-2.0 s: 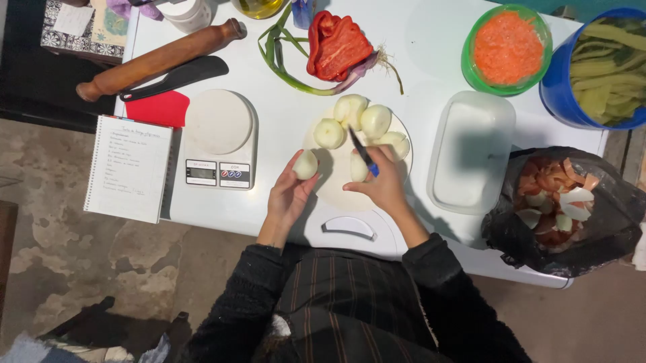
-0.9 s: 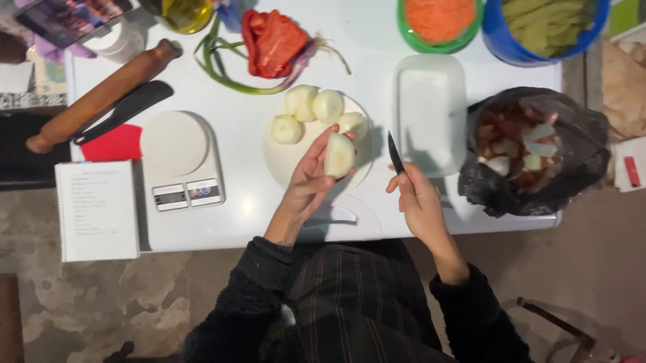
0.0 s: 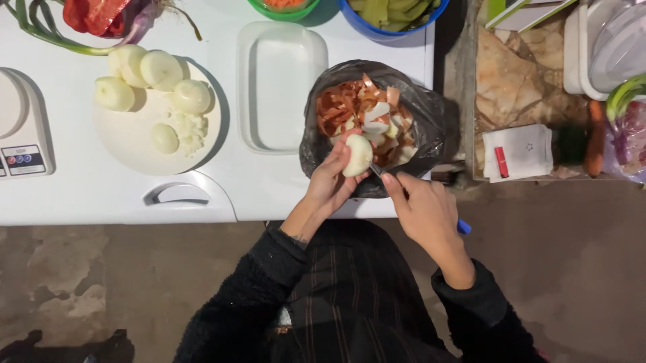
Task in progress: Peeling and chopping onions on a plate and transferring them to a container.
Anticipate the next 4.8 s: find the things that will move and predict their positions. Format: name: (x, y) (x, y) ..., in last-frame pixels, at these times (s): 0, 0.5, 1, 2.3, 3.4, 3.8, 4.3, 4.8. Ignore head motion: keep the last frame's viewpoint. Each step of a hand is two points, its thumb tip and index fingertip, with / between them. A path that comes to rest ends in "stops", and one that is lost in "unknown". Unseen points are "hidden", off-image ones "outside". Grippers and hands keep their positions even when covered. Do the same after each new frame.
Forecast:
blue-handled knife: (414, 195) (414, 183) (403, 196) (396, 156) (412, 160) (415, 159) (387, 166) (417, 160)
peeled onion half: (357, 155) (350, 155) (351, 152) (342, 150) (344, 147) (343, 147) (346, 147) (328, 141)
left hand: (344, 145)/(358, 131) (346, 146)/(355, 133) (351, 160)/(349, 147) (327, 141)/(345, 127) (343, 150)/(351, 133) (344, 148)/(351, 131) (348, 147)/(353, 133) (321, 134)/(332, 121)
right hand: (385, 177)/(401, 194) (377, 170)/(394, 187) (383, 165)/(401, 191) (363, 155)/(371, 126) (378, 159)/(389, 160) (378, 158)/(389, 159) (375, 162)/(381, 179) (388, 150)/(389, 146)

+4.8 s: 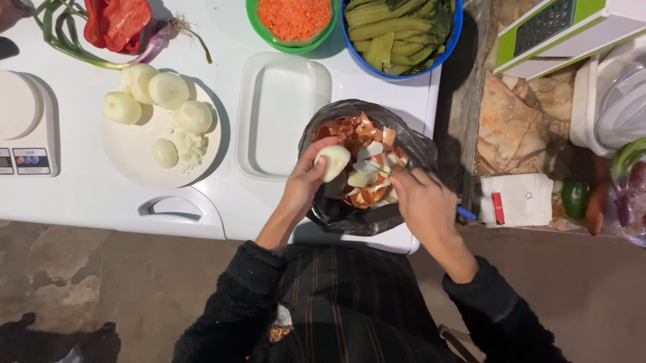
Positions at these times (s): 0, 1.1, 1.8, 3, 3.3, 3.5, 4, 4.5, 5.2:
blue-handled knife: (422, 192) (419, 191) (390, 190) (385, 201) (385, 225) (376, 231) (379, 210) (414, 186) (414, 185)
peeled onion half: (332, 161) (345, 169) (346, 171) (348, 178) (347, 171) (343, 167) (332, 168) (337, 176) (338, 177)
left hand: (325, 154)/(337, 141) (345, 166)/(352, 150) (347, 170)/(355, 153) (356, 186)/(353, 164) (346, 178)/(344, 168) (335, 166)/(343, 152) (350, 178)/(332, 155) (348, 191)/(342, 164) (347, 188)/(342, 164)
right hand: (393, 178)/(394, 173) (393, 188)/(388, 180) (375, 187)/(380, 197) (376, 192)/(374, 206) (370, 195)/(368, 212) (370, 198)/(367, 210) (373, 190)/(369, 207) (382, 183)/(390, 184) (389, 184)/(386, 180)

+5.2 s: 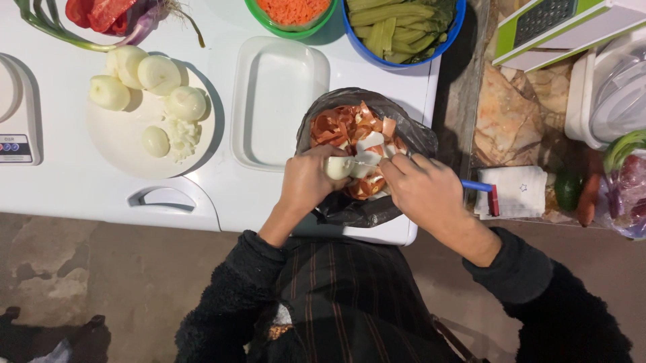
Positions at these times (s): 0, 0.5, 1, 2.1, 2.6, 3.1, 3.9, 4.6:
blue-handled knife: (416, 174) (412, 174) (409, 188) (372, 219) (374, 203) (413, 191) (386, 194) (375, 196)
left hand: (347, 179)/(343, 155) (351, 184)/(345, 161) (353, 183)/(345, 161) (333, 163)/(337, 152) (353, 171)/(334, 153) (348, 178)/(341, 155) (337, 175)/(336, 159) (345, 186)/(351, 154)
right hand: (391, 174)/(388, 170) (381, 175)/(385, 177) (374, 181)/(377, 181) (366, 185)/(354, 199) (366, 184)/(357, 197) (373, 180)/(379, 183) (366, 185)/(361, 197) (365, 188)/(358, 199)

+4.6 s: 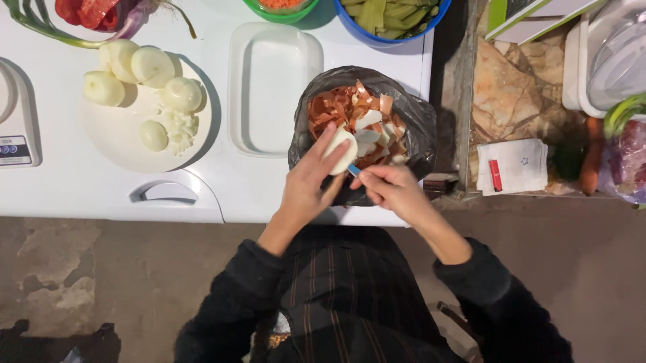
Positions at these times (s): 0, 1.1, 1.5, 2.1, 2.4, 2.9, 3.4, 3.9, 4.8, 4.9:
blue-handled knife: (373, 184) (380, 175) (382, 175) (390, 169) (386, 191) (377, 193) (375, 180) (382, 176) (392, 172) (384, 175)
left hand: (342, 174)/(346, 140) (337, 167)/(346, 121) (344, 174)/(345, 129) (348, 171)/(355, 128) (336, 166)/(344, 132) (346, 162)/(325, 126) stops
right hand: (364, 175)/(356, 187) (367, 170)/(369, 184) (372, 167)/(370, 184) (376, 165)/(376, 175) (368, 168)/(363, 183) (368, 164)/(360, 177) (356, 167)/(359, 164) (358, 160)/(363, 157) (371, 157)/(371, 160) (357, 165)/(361, 163)

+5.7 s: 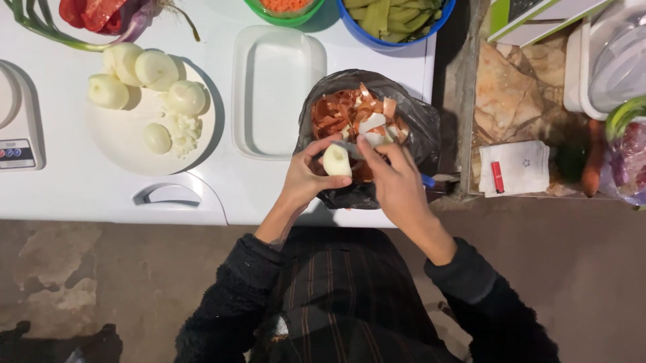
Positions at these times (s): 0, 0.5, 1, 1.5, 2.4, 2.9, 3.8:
blue-handled knife: (389, 164) (403, 171) (374, 173) (376, 171) (228, 160) (193, 156) (190, 149)
peeled onion half: (337, 161) (332, 158) (337, 160) (320, 163) (148, 149) (129, 131) (129, 131)
left hand: (349, 182)/(340, 138) (345, 180)/(333, 134) (331, 167)/(338, 147) (305, 166)/(322, 154) (156, 166)/(140, 132) (176, 158)/(165, 133) (177, 148)/(165, 120)
right hand: (373, 167)/(360, 139) (386, 162)/(380, 145) (371, 169)/(373, 169) (374, 167)/(379, 167) (233, 176)/(233, 155) (200, 174)/(193, 144) (197, 166)/(185, 139)

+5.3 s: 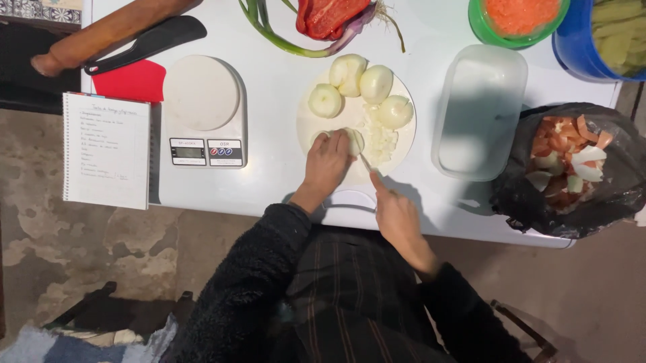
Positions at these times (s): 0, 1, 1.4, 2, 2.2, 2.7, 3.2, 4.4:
blue-handled knife: (370, 171) (367, 173) (367, 173) (358, 169) (359, 167) (361, 174) (359, 167) (391, 180)
left hand: (352, 157)/(347, 133) (350, 158)/(344, 136) (314, 150)/(324, 134) (350, 157)/(340, 135) (349, 156)/(341, 135) (346, 155)/(340, 136) (350, 155)/(339, 137) (350, 151)/(361, 143)
right hand: (379, 198)/(374, 171) (381, 204)/(370, 173) (379, 199)/(370, 174) (363, 188)/(358, 156) (364, 188)/(357, 154) (373, 206)/(363, 174) (367, 190)/(356, 156) (395, 203)/(391, 179)

